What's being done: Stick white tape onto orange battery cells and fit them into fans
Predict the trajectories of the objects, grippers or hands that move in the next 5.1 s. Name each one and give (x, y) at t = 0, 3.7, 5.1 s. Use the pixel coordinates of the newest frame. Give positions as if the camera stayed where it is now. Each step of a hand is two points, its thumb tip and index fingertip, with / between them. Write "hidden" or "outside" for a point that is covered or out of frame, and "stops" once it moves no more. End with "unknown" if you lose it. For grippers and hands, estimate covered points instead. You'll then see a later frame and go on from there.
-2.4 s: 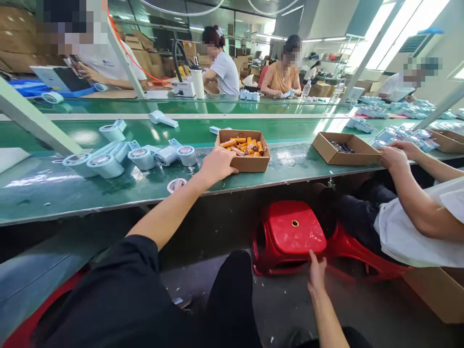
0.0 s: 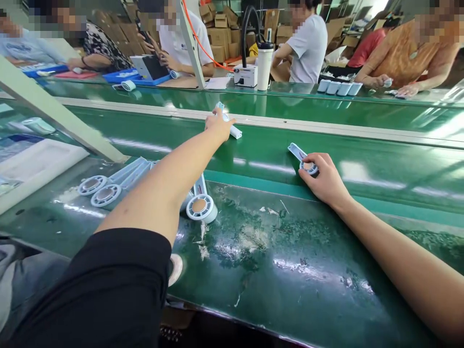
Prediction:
left hand: (232, 140)/(233, 120) (147, 318)/(143, 313) (136, 330)/(141, 326)
right hand: (301, 170)/(302, 163) outside (142, 336)/(138, 326)

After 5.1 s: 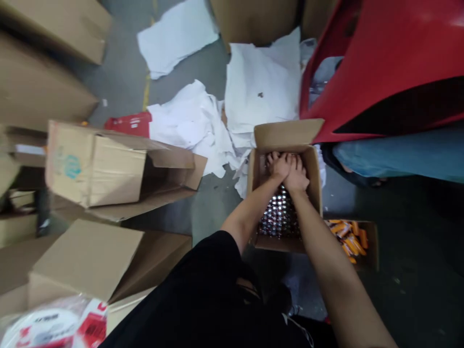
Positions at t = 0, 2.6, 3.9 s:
right hand: (286, 165)/(288, 153) (361, 247)/(373, 241) (284, 204)/(285, 188)

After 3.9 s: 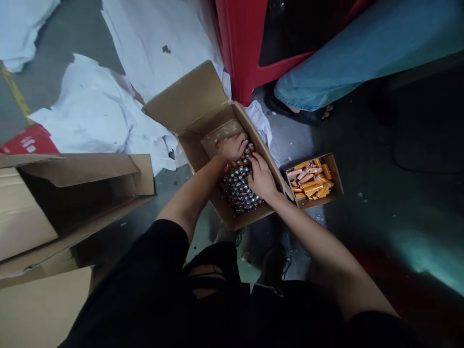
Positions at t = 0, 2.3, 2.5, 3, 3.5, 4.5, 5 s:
handful of orange batteries: hidden hidden hidden (224, 157) (212, 199) (224, 267) (220, 272)
left hand: (247, 141)/(246, 139) (241, 168)/(237, 160) (239, 163)/(235, 155) (226, 146)/(223, 144) (223, 199)/(229, 197) (231, 286)/(255, 270) (227, 288)/(247, 276)
right hand: (252, 173)/(247, 157) (320, 198)/(314, 177) (282, 179)/(274, 168) (238, 160)/(242, 159) (232, 155)/(239, 157) (234, 170)/(232, 161) (231, 165)/(237, 158)

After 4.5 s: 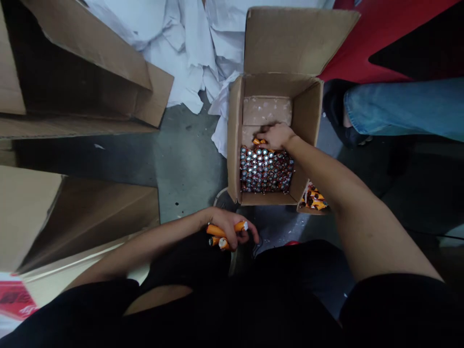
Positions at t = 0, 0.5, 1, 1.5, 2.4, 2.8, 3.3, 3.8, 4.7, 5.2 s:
handful of orange batteries: (225, 235) (220, 239) (234, 228) (327, 195) hidden hidden hidden hidden hidden hidden
handful of orange batteries: (261, 141) (262, 141) (318, 149) (335, 198) hidden hidden hidden hidden hidden hidden
left hand: (232, 255)/(255, 248) (228, 256)/(246, 251) (243, 243)/(259, 236) (338, 203)/(335, 196) (239, 145)/(233, 133) (243, 155)/(237, 138) (242, 155)/(238, 137) (241, 154)/(236, 137) (246, 156)/(235, 132) (246, 158)/(233, 132)
right hand: (257, 148)/(257, 139) (257, 142)/(264, 137) (332, 122)/(315, 120) (336, 195)/(331, 186) (250, 145)/(252, 144) (244, 141)/(243, 138) (245, 134)/(242, 134) (242, 161)/(241, 143) (243, 159)/(240, 143) (256, 147)/(255, 140)

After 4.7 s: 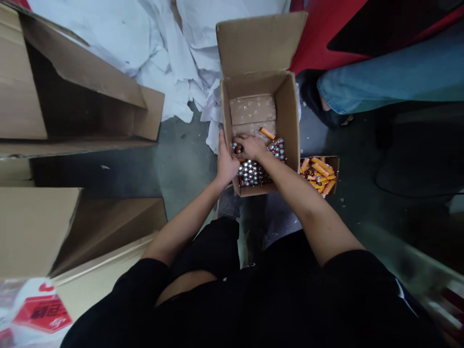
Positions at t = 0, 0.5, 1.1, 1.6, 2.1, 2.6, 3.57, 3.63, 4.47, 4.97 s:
handful of orange batteries: (239, 148) (247, 141) (256, 131) (364, 166) (322, 170) hidden hidden hidden hidden hidden
handful of orange batteries: hidden hidden hidden hidden hidden hidden (243, 158) (243, 158) (276, 130) (357, 165)
right hand: (238, 154)/(233, 140) (248, 140)/(247, 134) (245, 129)/(248, 124) (349, 171)/(359, 160) (311, 178)/(306, 166) (236, 148)/(237, 146) (239, 167)/(237, 159) (239, 167)/(238, 159) (274, 111)/(273, 118) (345, 165)/(348, 152)

